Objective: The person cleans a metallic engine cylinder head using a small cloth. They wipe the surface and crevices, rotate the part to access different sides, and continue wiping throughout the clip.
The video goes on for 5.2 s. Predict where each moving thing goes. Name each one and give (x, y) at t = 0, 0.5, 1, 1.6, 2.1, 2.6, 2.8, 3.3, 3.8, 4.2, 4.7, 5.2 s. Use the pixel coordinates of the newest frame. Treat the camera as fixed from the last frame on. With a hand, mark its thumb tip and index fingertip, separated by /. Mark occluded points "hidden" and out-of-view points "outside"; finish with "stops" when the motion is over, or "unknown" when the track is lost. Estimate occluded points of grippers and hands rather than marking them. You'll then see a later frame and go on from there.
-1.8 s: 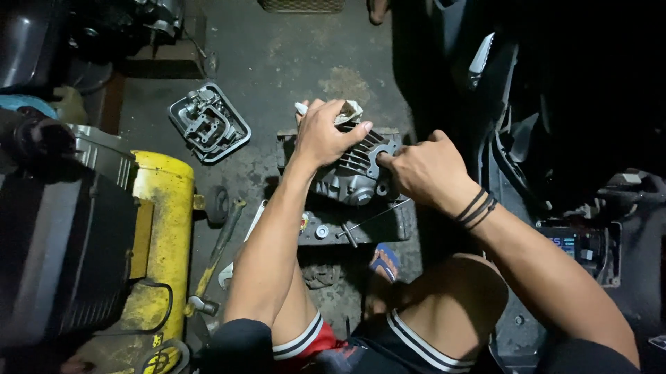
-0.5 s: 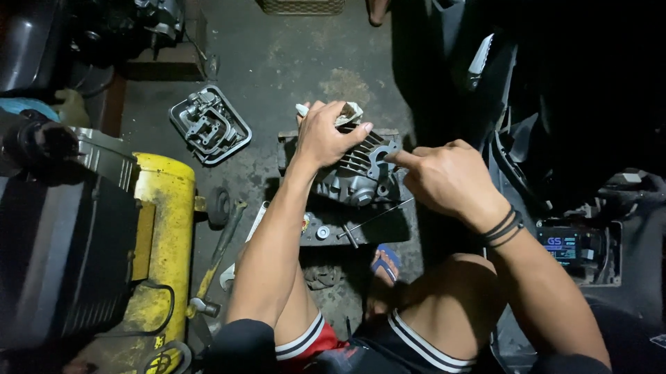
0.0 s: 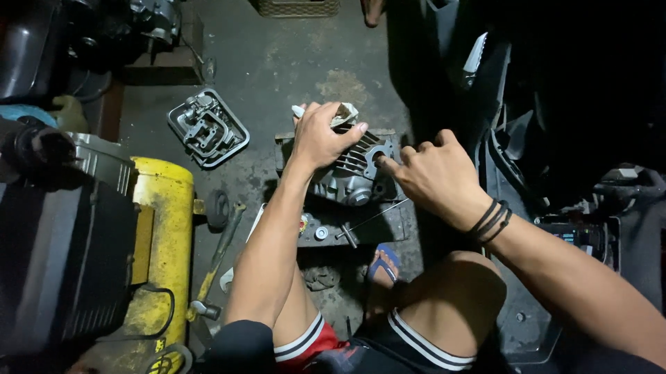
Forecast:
finned metal cylinder head: (350, 164) (351, 163) (352, 163) (349, 164) (349, 166) (352, 163) (352, 163) (349, 163) (352, 161) (349, 162) (342, 159) (339, 156)
left hand: (364, 131)/(350, 121) (364, 130)/(350, 121) (364, 131)/(350, 121) (364, 131)/(350, 120) (364, 130)/(349, 120) (365, 130)/(349, 120) (365, 130)/(348, 120) (362, 128)/(346, 118) (362, 127)/(347, 119) (361, 128)/(346, 120) (354, 132)/(338, 124) (350, 134)/(334, 127)
right hand: (410, 166)/(395, 164) (407, 158)/(393, 158) (405, 161)/(398, 157) (405, 161)/(389, 159) (403, 169)/(388, 163) (405, 170)/(401, 174) (404, 169)/(405, 175) (402, 177)/(406, 177) (391, 179)/(390, 170) (376, 180)/(370, 178) (394, 148)/(384, 170) (414, 141)/(388, 157)

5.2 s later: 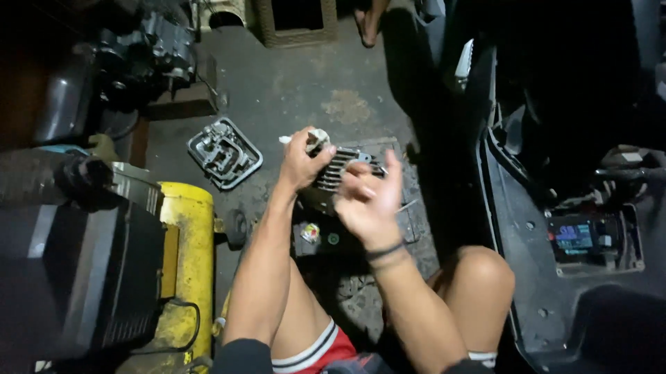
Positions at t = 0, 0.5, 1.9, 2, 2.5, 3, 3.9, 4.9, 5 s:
finned metal cylinder head: (330, 175) (328, 174) (329, 175) (331, 175) (333, 175) (330, 174) (328, 177) (339, 183) (341, 184)
left hand: (337, 153)/(324, 148) (335, 154)/(322, 151) (337, 154)/(324, 150) (337, 153)/(324, 151) (337, 154)/(324, 152) (335, 155)/(322, 151) (338, 158)/(322, 153) (352, 149)/(332, 149) (353, 149)/(333, 149)
right hand: (394, 155)/(370, 172) (387, 154)/(365, 172) (366, 160)/(368, 179) (368, 159)/(369, 177) (386, 164)/(366, 165) (398, 162)/(365, 156) (395, 162)/(365, 162) (392, 179)/(381, 179) (394, 182)/(382, 182)

